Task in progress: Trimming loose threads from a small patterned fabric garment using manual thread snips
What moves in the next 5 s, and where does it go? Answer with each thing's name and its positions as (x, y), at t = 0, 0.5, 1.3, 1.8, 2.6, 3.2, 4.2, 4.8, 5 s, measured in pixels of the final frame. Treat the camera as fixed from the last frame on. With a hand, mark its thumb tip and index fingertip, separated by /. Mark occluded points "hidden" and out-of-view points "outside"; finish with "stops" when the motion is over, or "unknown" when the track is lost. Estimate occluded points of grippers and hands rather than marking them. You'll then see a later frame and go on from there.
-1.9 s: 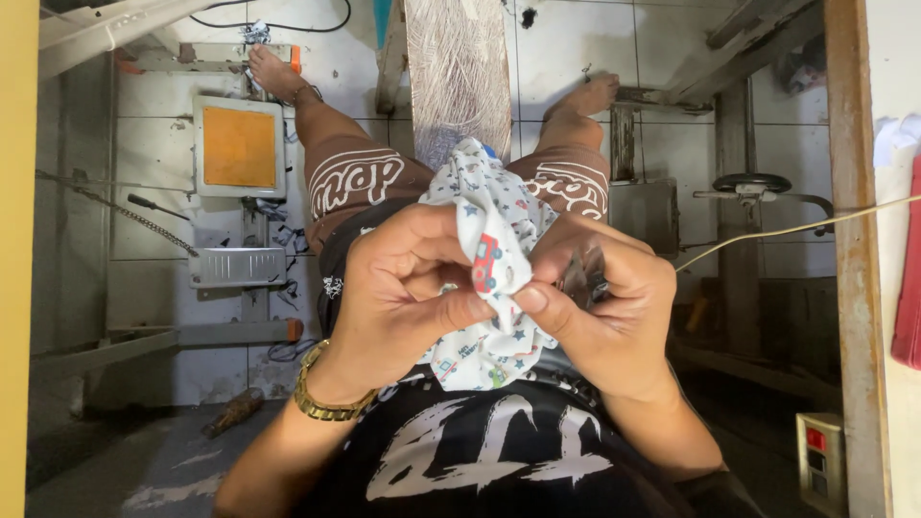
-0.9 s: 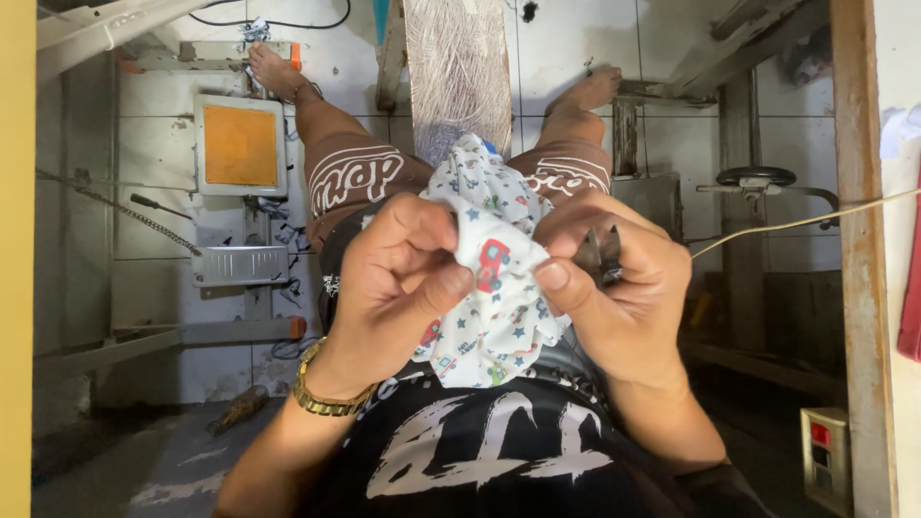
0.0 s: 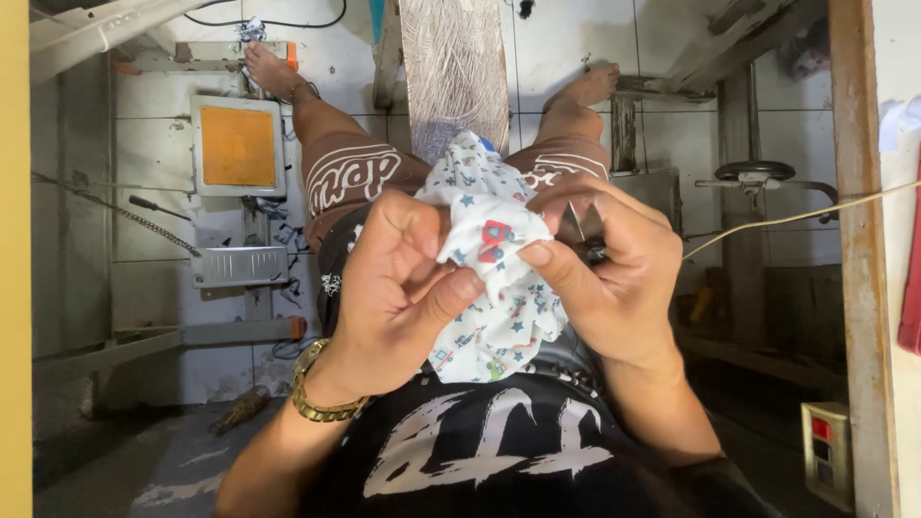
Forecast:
white patterned fabric garment: (488, 259) (494, 262) (495, 261) (478, 262) (490, 277) (472, 258) (489, 246) (488, 240) (487, 238)
black metal thread snips: (584, 235) (594, 225) (554, 216) (538, 263) (547, 201) (573, 267) (520, 341) (508, 323) (506, 324)
left hand: (477, 276)/(436, 256) (459, 277)/(406, 267) (506, 269)/(498, 308) (456, 244)/(434, 292) (471, 265)/(504, 245) (422, 286)/(426, 262) (468, 314)/(454, 297) (441, 272)/(436, 250) (436, 262)/(427, 254)
right hand: (526, 245)/(545, 240) (530, 233)/(551, 234) (539, 236)/(525, 232) (473, 289)/(497, 260) (502, 222)/(483, 202) (549, 279)/(524, 275) (517, 311)/(525, 375) (523, 274)/(443, 353) (520, 292)/(465, 339)

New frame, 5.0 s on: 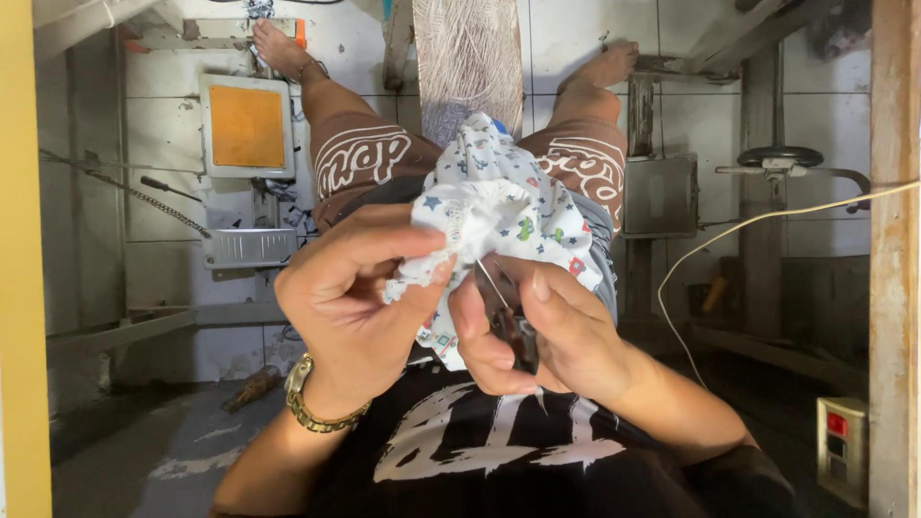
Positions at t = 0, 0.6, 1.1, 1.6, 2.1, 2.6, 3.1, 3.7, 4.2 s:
black metal thread snips: (514, 319) (516, 329) (518, 329) (523, 329) (572, 335) (549, 247) (523, 236) (539, 224) (525, 231)
left hand: (442, 252)/(433, 243) (458, 286)/(446, 277) (466, 295)/(453, 275) (478, 291)/(469, 286) (475, 301)/(477, 287) (489, 280)/(482, 268) (475, 253)/(466, 246) (473, 232)/(479, 225) (466, 233)/(470, 221)
right hand: (530, 287)/(471, 333) (522, 292)/(469, 346) (529, 289)/(477, 360) (535, 302)/(491, 344) (572, 307)/(556, 356) (512, 262)/(535, 298) (509, 238)/(492, 276) (495, 237)/(515, 256) (477, 243)/(499, 247)

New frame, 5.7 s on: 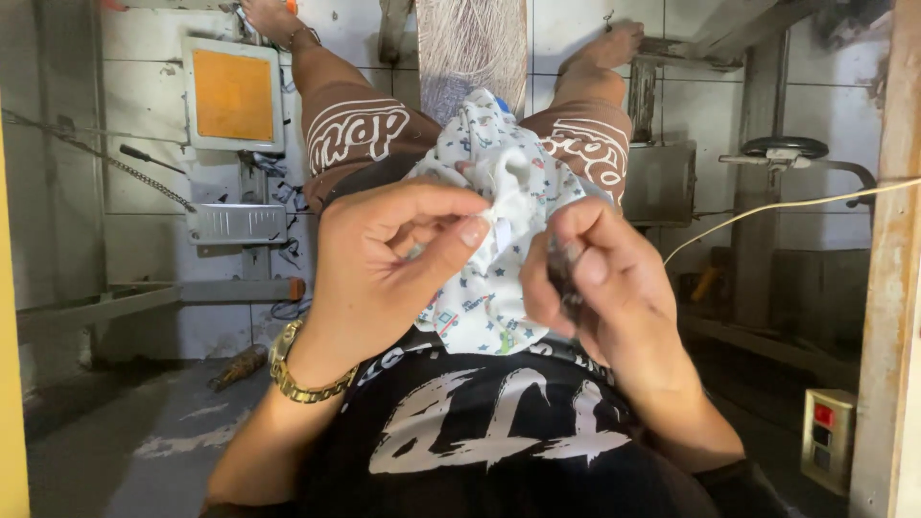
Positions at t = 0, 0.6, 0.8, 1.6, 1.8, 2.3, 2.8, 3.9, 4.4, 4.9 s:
white patterned fabric garment: (501, 216) (514, 207) (516, 206) (511, 203) (510, 204) (509, 202) (504, 206) (498, 202) (493, 218) (501, 206)
black metal thread snips: (564, 273) (539, 297) (541, 293) (539, 295) (540, 294) (557, 310) (563, 247) (540, 231) (549, 228) (572, 240)
left hand: (483, 228)/(488, 209) (497, 258)/(499, 237) (494, 256)/(500, 238) (500, 259)/(503, 240) (503, 261)/(505, 243) (508, 256)/(514, 246) (484, 236)/(489, 243) (474, 191)/(486, 193) (467, 196)/(480, 190) (509, 249)/(514, 222)
right hand: (579, 261)/(563, 260) (549, 273)/(527, 309) (555, 276)/(510, 291) (551, 280)/(527, 308) (553, 279)/(522, 302) (558, 289)/(508, 281) (510, 248)/(526, 266) (491, 211)/(512, 245) (510, 227)/(510, 255) (523, 239)/(522, 240)

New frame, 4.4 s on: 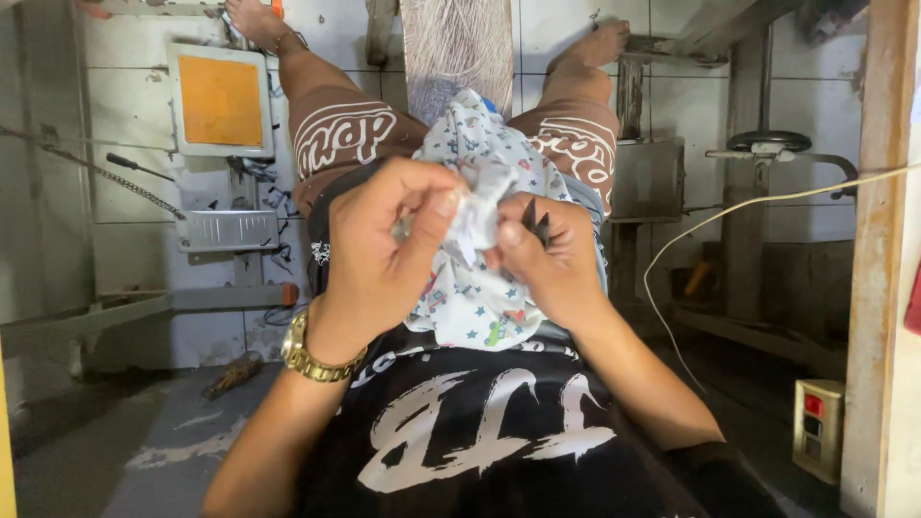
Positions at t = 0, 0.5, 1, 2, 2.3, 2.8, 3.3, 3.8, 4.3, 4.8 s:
white patterned fabric garment: (479, 216) (486, 204) (480, 216) (482, 236) (506, 237) (476, 206) (475, 204) (487, 203) stops
black metal thread snips: (535, 224) (558, 235) (539, 216) (587, 179) (624, 56) (522, 222) (535, 239) (532, 222) (507, 259) (514, 276)
left hand: (451, 194)/(464, 188) (495, 246)/(499, 219) (458, 211)/(475, 193) (441, 194)/(458, 180) (440, 237)/(458, 230) (452, 224)/(470, 194) (456, 219)/(459, 217) (465, 225)/(475, 212) (460, 195)/(466, 204) (467, 251)/(478, 231)
right hand: (497, 224)/(498, 253) (509, 236)/(509, 237) (491, 220)/(503, 244) (515, 191)/(550, 116) (549, 107)/(556, 69) (465, 235)/(475, 229) (474, 244)/(479, 242) (473, 245)/(483, 239) (460, 249)/(483, 275) (464, 273)/(477, 280)

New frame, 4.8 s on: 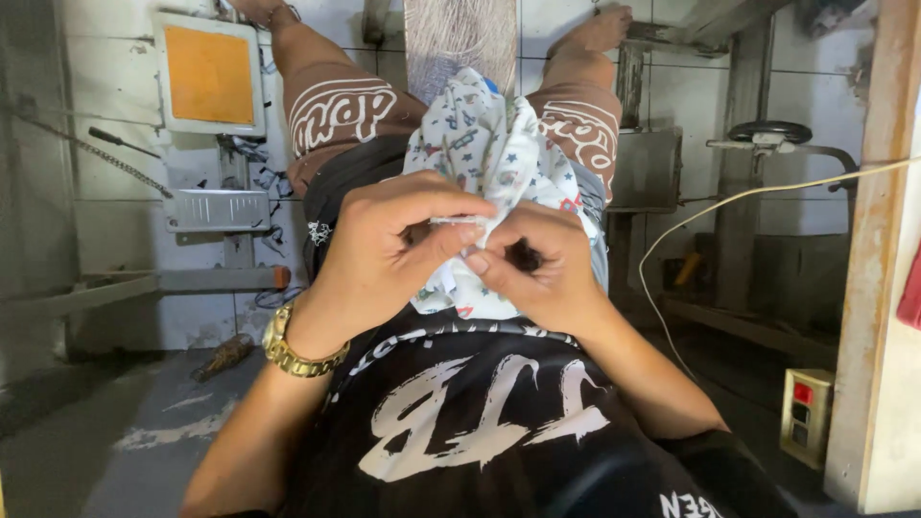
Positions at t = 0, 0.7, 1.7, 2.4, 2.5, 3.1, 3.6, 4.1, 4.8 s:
white patterned fabric garment: (494, 184) (498, 180) (503, 185) (517, 186) (512, 185) (501, 184) (502, 191) (504, 181) (502, 181)
black metal thread snips: (524, 256) (521, 239) (559, 228) (538, 244) (540, 240) (549, 229) (533, 250) (538, 232) (542, 235)
left hand: (479, 228)/(491, 208) (471, 187)/(474, 198) (490, 238)/(514, 213) (496, 147)/(494, 149) (499, 148)/(501, 158) (475, 215)/(486, 216) (498, 221)/(523, 160) (483, 186)/(486, 186) (493, 215)/(507, 197)
right hand: (472, 252)/(485, 259) (470, 230)/(511, 256) (509, 236)/(529, 252) (484, 239)/(507, 266) (486, 237)/(508, 264) (496, 233)/(529, 264) (490, 243)/(505, 264) (489, 216)/(523, 255) (491, 230)/(519, 265)

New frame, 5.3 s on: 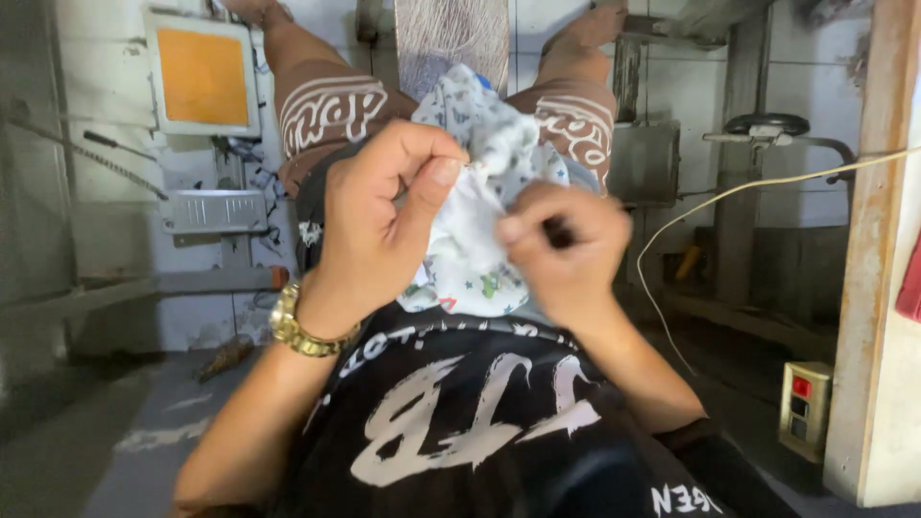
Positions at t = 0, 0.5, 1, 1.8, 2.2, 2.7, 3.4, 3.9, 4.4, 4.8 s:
white patterned fabric garment: (478, 194) (483, 199) (486, 181) (490, 178) (499, 181) (484, 180) (491, 183) (488, 176) stops
black metal thread snips: (558, 232) (631, 75) (516, 227) (514, 230) (506, 266) (527, 241) (526, 248) (521, 237) (514, 261) (528, 229)
left hand: (448, 163)/(458, 168) (453, 224)/(458, 222) (443, 231)/(464, 197) (458, 181)/(464, 184) (463, 226)/(490, 190) (452, 200)/(458, 195) (472, 213)/(477, 200) (467, 182)/(481, 189) (474, 224)/(485, 206) (462, 188)/(463, 193)
right hand: (502, 223)/(512, 241) (537, 85)/(542, 60) (456, 240)/(475, 251) (464, 221)/(494, 248) (454, 264)/(483, 284) (473, 231)/(498, 261) (484, 245)/(495, 265) (477, 218)/(508, 255) (466, 252)/(495, 278) (480, 217)/(504, 248)

